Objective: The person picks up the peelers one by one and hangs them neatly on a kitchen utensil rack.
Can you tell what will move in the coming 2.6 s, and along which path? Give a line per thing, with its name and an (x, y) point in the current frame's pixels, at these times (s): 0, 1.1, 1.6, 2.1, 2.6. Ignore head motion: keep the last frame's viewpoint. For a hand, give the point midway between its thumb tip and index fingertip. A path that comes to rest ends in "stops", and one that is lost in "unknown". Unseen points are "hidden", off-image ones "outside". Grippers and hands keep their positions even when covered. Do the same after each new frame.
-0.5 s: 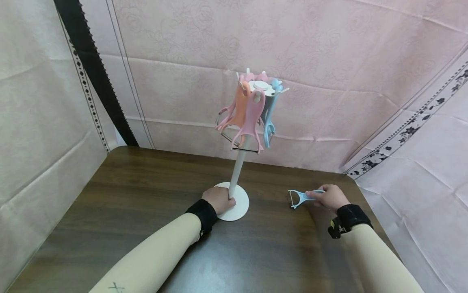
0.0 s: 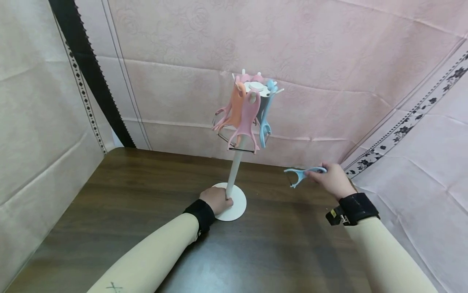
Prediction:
light blue peeler: (303, 173) (303, 135) (300, 134) (292, 124) (274, 119)
right hand: (309, 174) (311, 132) (312, 126) (306, 103) (281, 96)

